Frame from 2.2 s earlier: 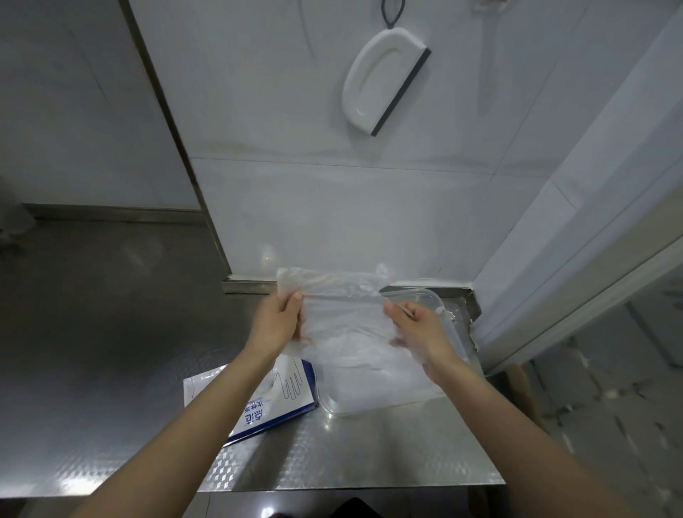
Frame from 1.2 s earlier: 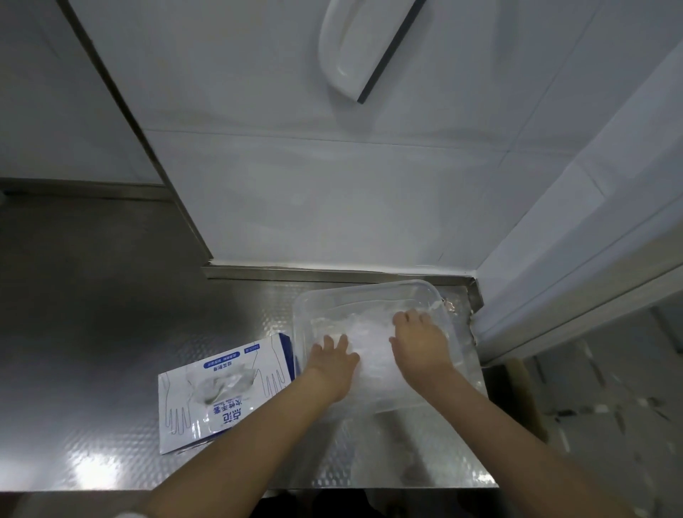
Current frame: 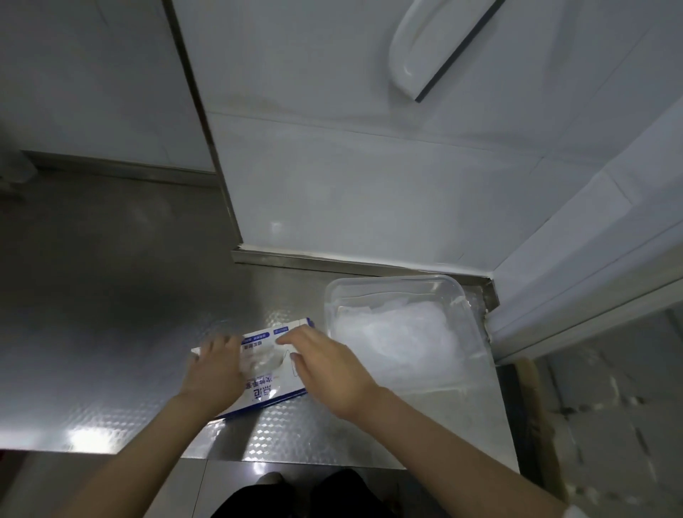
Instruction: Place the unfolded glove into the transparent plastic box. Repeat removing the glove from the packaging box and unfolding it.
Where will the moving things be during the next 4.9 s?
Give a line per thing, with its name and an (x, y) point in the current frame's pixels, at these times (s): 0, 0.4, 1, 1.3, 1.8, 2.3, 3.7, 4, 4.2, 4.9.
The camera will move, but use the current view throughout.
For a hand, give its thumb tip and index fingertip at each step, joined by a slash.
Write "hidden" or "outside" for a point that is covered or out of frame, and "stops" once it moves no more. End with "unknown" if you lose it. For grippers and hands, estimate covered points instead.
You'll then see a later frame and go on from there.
clear disposable glove: hidden hidden hidden hidden (262, 357) (263, 353) (291, 322) (305, 308) (313, 307) (316, 360)
left hand: (247, 361)/(245, 333) (250, 391)/(242, 341) (252, 386)/(245, 337) (257, 386)/(248, 338) (258, 384)/(248, 336) (260, 381)/(249, 333) (261, 381)/(244, 338) (262, 381)/(243, 338) (245, 370)/(241, 340) (323, 282)/(310, 276)
right hand: (295, 349)/(278, 332) (271, 371)/(258, 342) (281, 347)/(272, 340) (285, 336)/(275, 317) (277, 348)/(272, 342) (265, 351)/(265, 323) (330, 283)/(315, 291) (360, 260)/(342, 267) (356, 248)/(341, 258) (293, 348)/(315, 294)

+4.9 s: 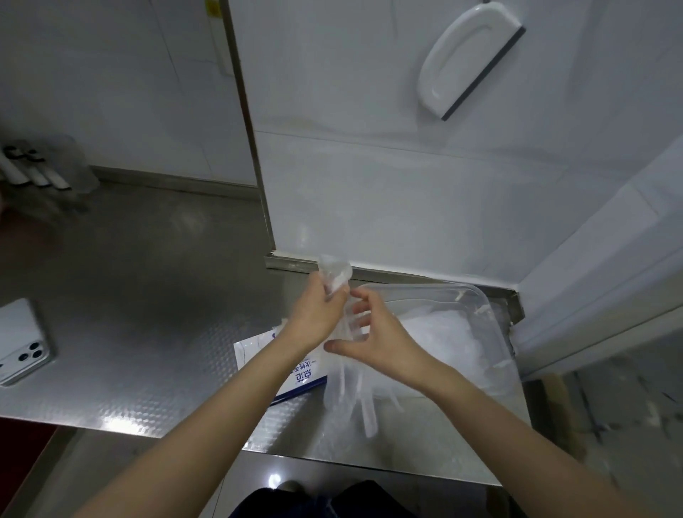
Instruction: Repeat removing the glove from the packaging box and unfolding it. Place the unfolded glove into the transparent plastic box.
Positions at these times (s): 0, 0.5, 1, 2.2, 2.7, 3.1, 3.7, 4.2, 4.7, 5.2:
clear disposable glove: (344, 358) (371, 339) (373, 348) (408, 321) (429, 326) (404, 344) (399, 350) hidden hidden hidden
left hand: (352, 284)/(340, 278) (327, 286)/(332, 308) (348, 286)/(328, 306) (383, 304)/(381, 314) (392, 319)/(404, 311) (367, 372)/(382, 344) (363, 361)/(368, 346) (286, 337)/(275, 313) (278, 335)/(279, 337) (274, 353)/(274, 354)
right hand: (324, 342)/(344, 295) (396, 291)/(383, 311) (403, 288)/(399, 296) (423, 313)/(421, 304) (404, 357)/(397, 340) (425, 376)/(405, 343) (416, 362)/(408, 340) (315, 345)/(299, 313) (288, 332)/(290, 324) (309, 334)/(305, 338)

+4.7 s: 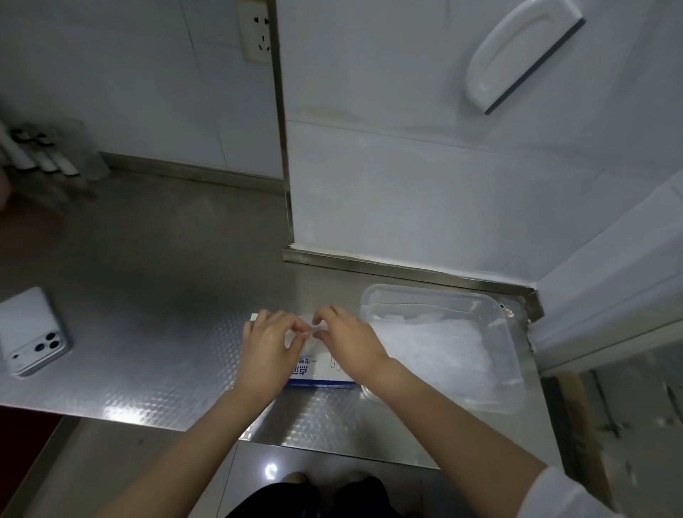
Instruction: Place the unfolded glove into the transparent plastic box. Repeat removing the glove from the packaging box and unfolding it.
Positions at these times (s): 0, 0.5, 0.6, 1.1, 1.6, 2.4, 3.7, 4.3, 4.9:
clear disposable glove: (311, 331) (315, 340) (316, 342) (313, 343) (320, 338) (351, 324) (420, 354) (486, 278) (425, 330)
white and blue glove package: (305, 354) (302, 363) (301, 365) (297, 369) (300, 367) (304, 371) stops
left hand: (305, 330)/(306, 332) (299, 348)/(298, 348) (302, 352)/(299, 352) (310, 353)/(295, 358) (297, 354)/(311, 340) (312, 362)/(311, 354) (380, 309)/(367, 296) (457, 241)/(458, 244) (375, 357)/(390, 360)
right hand: (314, 327)/(315, 318) (337, 329)/(333, 333) (340, 332)/(333, 334) (329, 335)/(330, 341) (330, 345)/(324, 343) (399, 270)/(386, 280) (443, 316)/(450, 322) (526, 257)/(527, 260) (448, 356)/(431, 356)

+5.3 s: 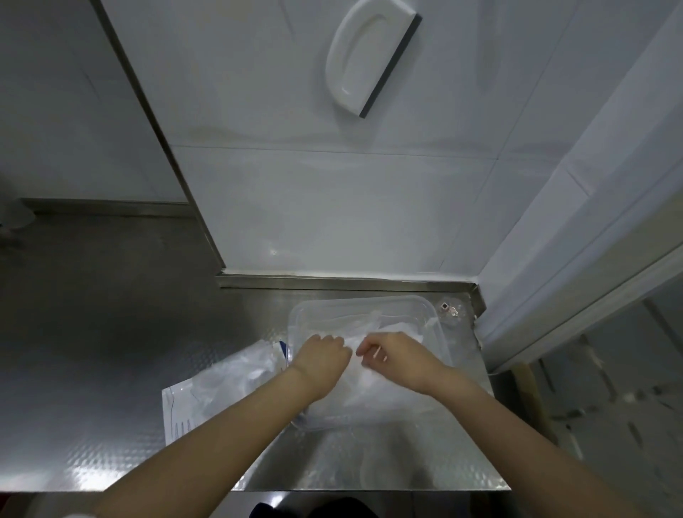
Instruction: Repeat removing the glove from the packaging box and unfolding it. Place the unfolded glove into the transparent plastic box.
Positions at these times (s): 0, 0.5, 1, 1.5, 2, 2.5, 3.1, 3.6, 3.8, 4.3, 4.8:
clear disposable glove: (237, 374) (237, 374) (237, 374) (237, 374) (227, 373) (228, 387) (241, 379) (233, 375) (238, 372) (277, 336) (304, 322)
white and blue glove package: (224, 401) (224, 401) (224, 401) (225, 406) (209, 410) (213, 413) (210, 417) (224, 421) (227, 422) (224, 416) (224, 416)
left hand: (328, 355)/(341, 347) (324, 388)/(346, 351) (340, 357)/(350, 336) (214, 399)/(201, 372) (203, 390)/(194, 403) (215, 396)/(220, 374) (231, 385)/(242, 379) (236, 416)/(245, 388) (237, 419)/(243, 393) (237, 354)/(231, 328) (298, 311)/(297, 316)
right hand: (362, 358)/(356, 352) (384, 389)/(374, 342) (371, 347)/(361, 328) (261, 396)/(225, 370) (227, 400)/(233, 360) (241, 381)/(241, 377) (246, 384)/(244, 364) (248, 369)/(257, 374) (268, 336)/(271, 346) (300, 296)/(310, 301) (303, 312)/(328, 284)

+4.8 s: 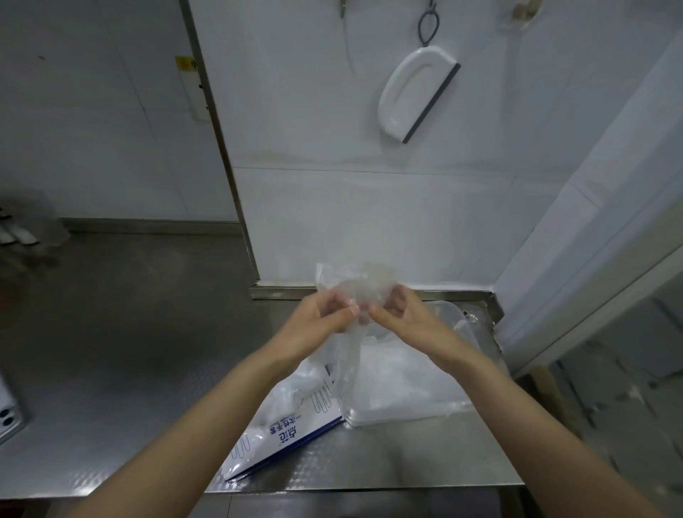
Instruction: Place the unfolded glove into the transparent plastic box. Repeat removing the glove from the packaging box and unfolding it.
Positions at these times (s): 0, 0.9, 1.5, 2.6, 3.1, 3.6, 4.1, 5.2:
clear disposable glove: (357, 320) (374, 374) (425, 294) (396, 370) (396, 376) (394, 368) hidden hidden
clear disposable glove: hidden hidden (285, 385) (285, 385) (285, 385) (285, 385) (285, 385) (286, 367)
left hand: (356, 309)/(355, 313) (383, 314)/(382, 308) (397, 295)/(392, 300) (380, 365)/(389, 340) (361, 405)/(383, 352) (377, 347)/(389, 323) (279, 391)/(282, 380) (285, 376)/(283, 386)
right hand: (362, 310)/(372, 288) (378, 335)/(384, 326) (463, 276)/(452, 277) (398, 365)/(387, 341) (418, 399)/(399, 346) (405, 355)/(388, 337) (317, 389)/(287, 362) (295, 390)/(285, 368)

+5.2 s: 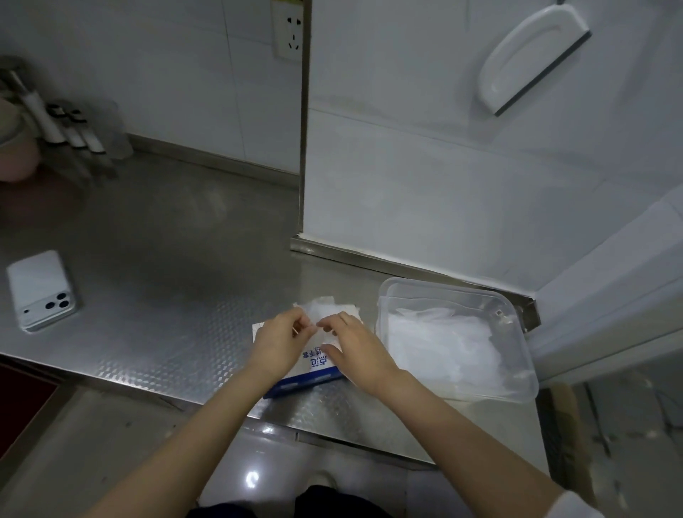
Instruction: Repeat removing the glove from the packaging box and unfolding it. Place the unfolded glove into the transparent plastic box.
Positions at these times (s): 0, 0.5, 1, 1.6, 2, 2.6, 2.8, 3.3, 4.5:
clear disposable glove: (318, 317) (319, 328) (319, 345) (341, 331) (336, 324) (343, 332) (353, 326) (405, 285) (441, 321)
white and blue glove package: (306, 354) (311, 355) (313, 361) (317, 361) (320, 363) (320, 359) (318, 357) (320, 363) (339, 363)
left hand: (315, 325)/(312, 333) (309, 338)/(314, 331) (315, 353)/(314, 338) (316, 359)/(311, 338) (346, 333)/(336, 302) (324, 377)/(331, 348) (326, 371)/(326, 345) (332, 375)/(324, 347) (420, 277)/(420, 274)
right hand: (322, 340)/(317, 318) (314, 339)/(317, 344) (327, 347)/(315, 328) (361, 294)/(367, 302) (355, 331)/(352, 314) (363, 322)/(362, 314) (377, 306)/(376, 299) (443, 251)/(444, 237) (470, 280)/(476, 284)

